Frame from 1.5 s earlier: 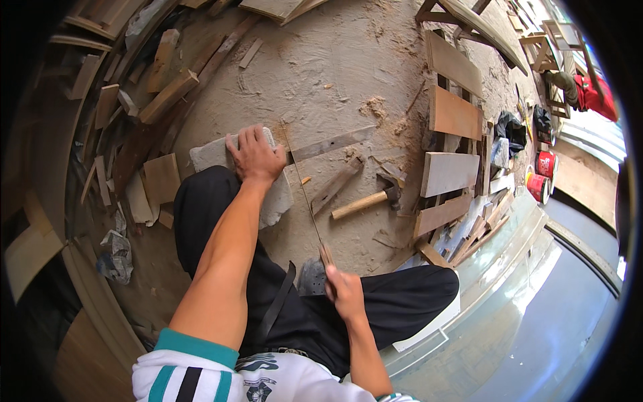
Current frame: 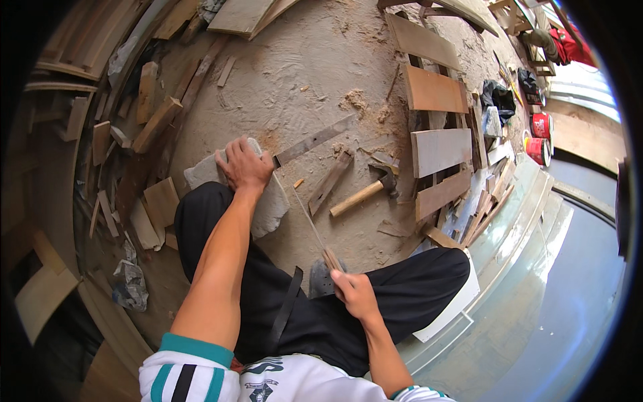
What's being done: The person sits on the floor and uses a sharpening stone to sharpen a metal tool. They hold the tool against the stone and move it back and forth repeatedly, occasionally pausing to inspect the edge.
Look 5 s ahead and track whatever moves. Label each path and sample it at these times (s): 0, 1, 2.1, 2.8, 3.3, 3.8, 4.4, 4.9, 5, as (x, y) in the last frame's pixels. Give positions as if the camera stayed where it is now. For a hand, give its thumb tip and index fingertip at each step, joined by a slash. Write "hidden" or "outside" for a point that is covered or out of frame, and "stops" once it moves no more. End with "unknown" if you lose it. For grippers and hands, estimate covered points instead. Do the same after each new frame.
hand saw with wooden handle: (312, 226) (307, 209) (310, 226) (311, 231) (307, 223) (291, 183) (315, 229) (318, 222) (301, 192)
right hand: (330, 266)/(336, 288) (318, 244)/(324, 267) (330, 267)/(332, 286) (326, 270)/(324, 285) (325, 264)/(329, 282) (311, 223)/(312, 243) (337, 270)/(342, 293) (337, 263)/(340, 287) (322, 233)/(326, 259)

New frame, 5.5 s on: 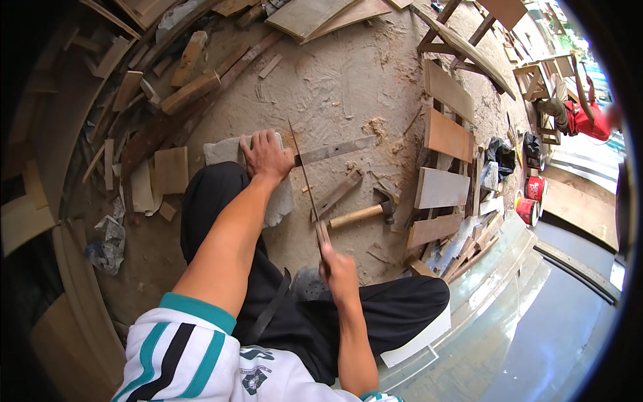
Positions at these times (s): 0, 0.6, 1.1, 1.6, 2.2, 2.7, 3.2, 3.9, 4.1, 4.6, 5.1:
hand saw with wooden handle: (312, 202) (323, 221) (318, 229) (325, 228) (320, 207) (325, 221) (321, 212) (324, 225) (319, 208) (327, 241) (322, 214)
right hand: (327, 246)/(325, 273) (337, 264)/(336, 291) (327, 276)/(326, 295) (326, 287)/(338, 295) (332, 259)/(335, 272) (343, 278)/(342, 290) (330, 261)/(330, 267) (336, 281)/(337, 291) (334, 266)/(334, 275) (339, 292)/(340, 297) (331, 271)/(332, 275)

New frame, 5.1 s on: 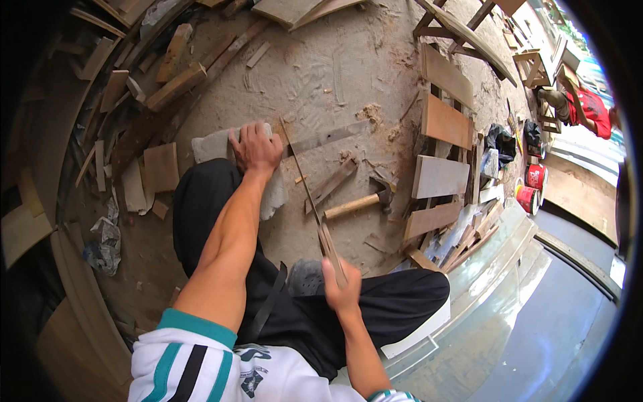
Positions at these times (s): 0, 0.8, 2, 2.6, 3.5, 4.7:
hand saw with wooden handle: (313, 206) (313, 207) (302, 185) (311, 223) (310, 208) (302, 188)
right hand: (325, 264)/(326, 268) (323, 256)/(325, 263) (315, 248)/(318, 250) (324, 277)/(325, 283) (314, 266)/(322, 273) (311, 246)/(315, 248)

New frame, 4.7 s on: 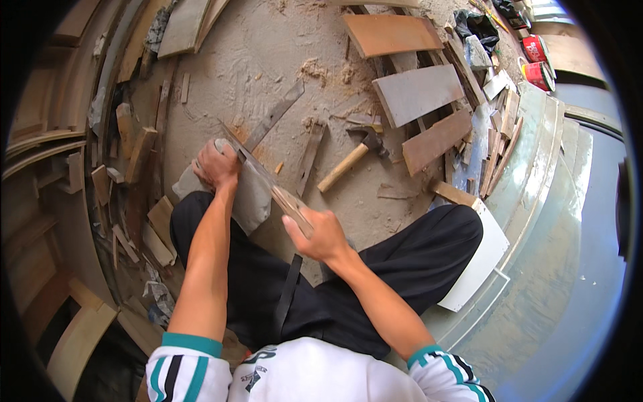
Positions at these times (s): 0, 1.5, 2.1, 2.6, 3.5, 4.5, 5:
hand saw with wooden handle: (264, 178) (264, 173) (297, 210) (276, 179) (270, 172) (297, 186) (257, 153)
long thin dark wooden strip: (267, 123) (266, 124) (260, 128) (269, 124) (266, 123) (267, 124) (278, 137)
left hand: (225, 147)/(214, 141) (223, 145)/(214, 139) (217, 147)/(207, 141) (226, 145)/(215, 139) (227, 141)/(216, 140) (228, 148)/(213, 144) (237, 152)/(215, 143)
right hand: (299, 228)/(308, 228) (299, 227)/(310, 229) (319, 247)/(323, 245) (311, 227)/(317, 228) (303, 205)/(317, 225) (328, 217)/(343, 236) (287, 189)/(303, 212)

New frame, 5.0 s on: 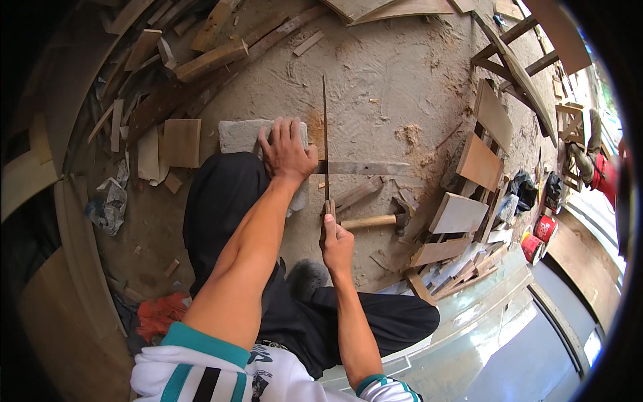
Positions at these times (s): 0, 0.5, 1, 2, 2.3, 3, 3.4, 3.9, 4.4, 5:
hand saw with wooden handle: (327, 166) (325, 171) (317, 169) (323, 188) (326, 188) (318, 189) (320, 181) (323, 188) (322, 210) (324, 208)
long thin dark wooden strip: (352, 168) (350, 152) (343, 143) (344, 145) (346, 142) (342, 148) stops
left hand: (307, 146)/(296, 120) (307, 131)/(300, 122) (309, 117)/(296, 124) (299, 131)/(292, 121) (299, 125)/(293, 119) (298, 118)/(286, 107) (301, 124)/(292, 119) (301, 122)/(295, 118) (296, 138)/(288, 141) (300, 130)/(293, 135)
right hand: (329, 216)/(325, 241) (324, 202)/(319, 222) (320, 197)/(315, 214) (327, 226)/(325, 255) (330, 222)/(328, 252) (321, 225)/(311, 252) (324, 230)/(319, 257) (330, 233)/(325, 255) (326, 246)/(324, 273) (328, 249)/(322, 273)

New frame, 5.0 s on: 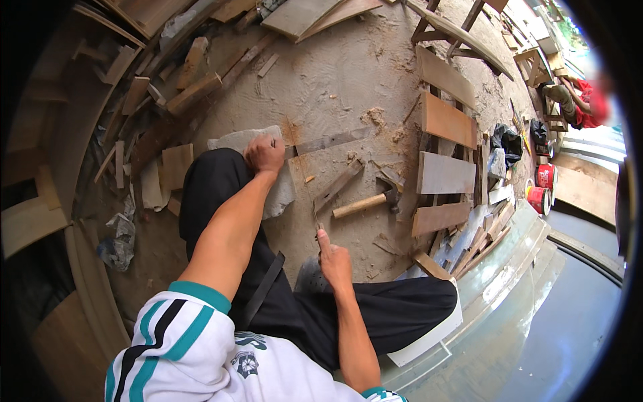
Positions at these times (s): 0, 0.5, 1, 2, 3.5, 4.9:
hand saw with wooden handle: (310, 196) (310, 196) (311, 197) (312, 208) (306, 167) (307, 177)
right hand: (322, 232)/(325, 262) (321, 231)/(323, 256) (324, 233)/(324, 257) (320, 235)/(321, 259) (317, 205)/(320, 235) (319, 221)/(320, 251)

